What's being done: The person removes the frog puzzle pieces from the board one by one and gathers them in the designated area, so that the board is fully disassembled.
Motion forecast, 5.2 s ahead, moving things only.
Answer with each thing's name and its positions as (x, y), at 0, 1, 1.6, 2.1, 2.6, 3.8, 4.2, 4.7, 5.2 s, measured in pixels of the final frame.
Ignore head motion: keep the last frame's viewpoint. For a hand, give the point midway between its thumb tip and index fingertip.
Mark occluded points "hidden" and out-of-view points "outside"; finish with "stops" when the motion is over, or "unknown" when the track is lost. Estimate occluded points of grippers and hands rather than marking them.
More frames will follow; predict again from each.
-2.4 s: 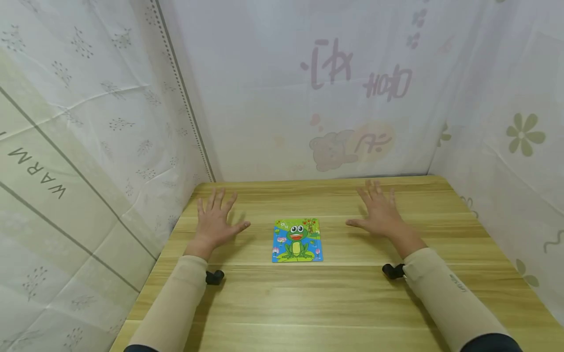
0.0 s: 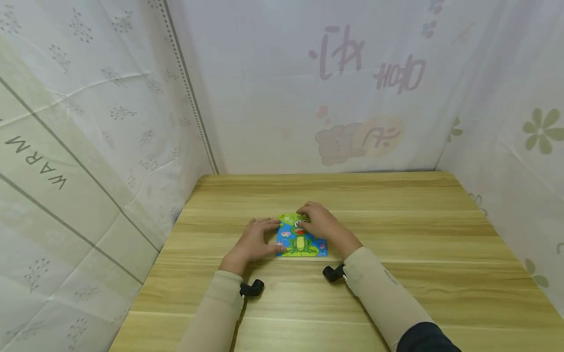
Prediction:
green and blue corner puzzle piece: (286, 220) (286, 220) (287, 220) (287, 219) (287, 219) (289, 221) (298, 218) (311, 217) (323, 216)
right hand: (290, 220) (286, 222) (285, 224) (285, 223) (286, 220) (289, 219) (297, 217) (310, 214) (322, 212)

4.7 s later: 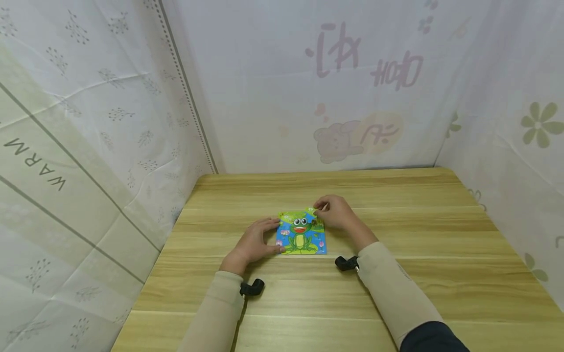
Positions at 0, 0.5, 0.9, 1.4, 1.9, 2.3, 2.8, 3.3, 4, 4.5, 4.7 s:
green and blue corner puzzle piece: (310, 215) (322, 214) (331, 214) (334, 218) (334, 220) (334, 220) (334, 220) (333, 220) hidden hidden hidden
right hand: (309, 212) (321, 210) (329, 210) (332, 214) (333, 216) (333, 216) (333, 216) (330, 214) (316, 217) (304, 221) (299, 221)

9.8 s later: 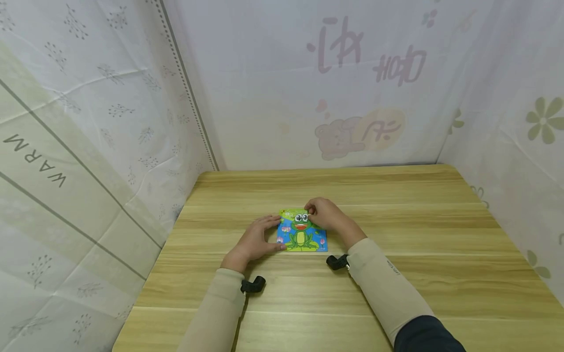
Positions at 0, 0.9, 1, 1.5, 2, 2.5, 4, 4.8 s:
frog eyes puzzle piece: (301, 216) (308, 214) (310, 213) (323, 211) (336, 211) (347, 210) (356, 217) (357, 216)
right hand: (301, 215) (308, 213) (310, 213) (323, 210) (336, 211) (349, 209) (357, 216) (358, 217)

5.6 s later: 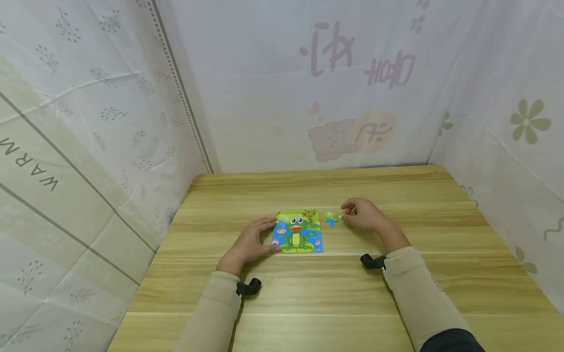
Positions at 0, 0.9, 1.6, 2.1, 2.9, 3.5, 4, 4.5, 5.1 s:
right hand: (337, 215) (311, 218) (302, 219) stops

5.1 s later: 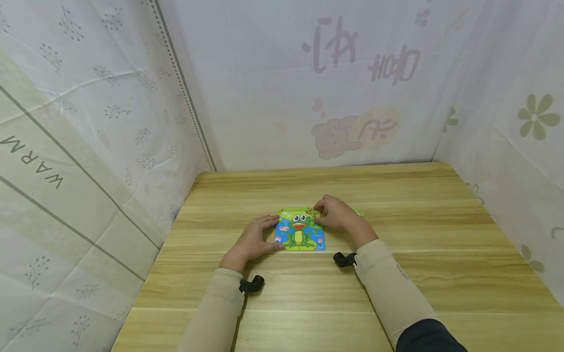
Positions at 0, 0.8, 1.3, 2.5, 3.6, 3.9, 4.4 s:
green puzzle piece with reeds: (314, 213) (316, 213) (327, 210) (361, 210) (376, 214) stops
right hand: (308, 216) (311, 214) (322, 211) (359, 210) (373, 214) stops

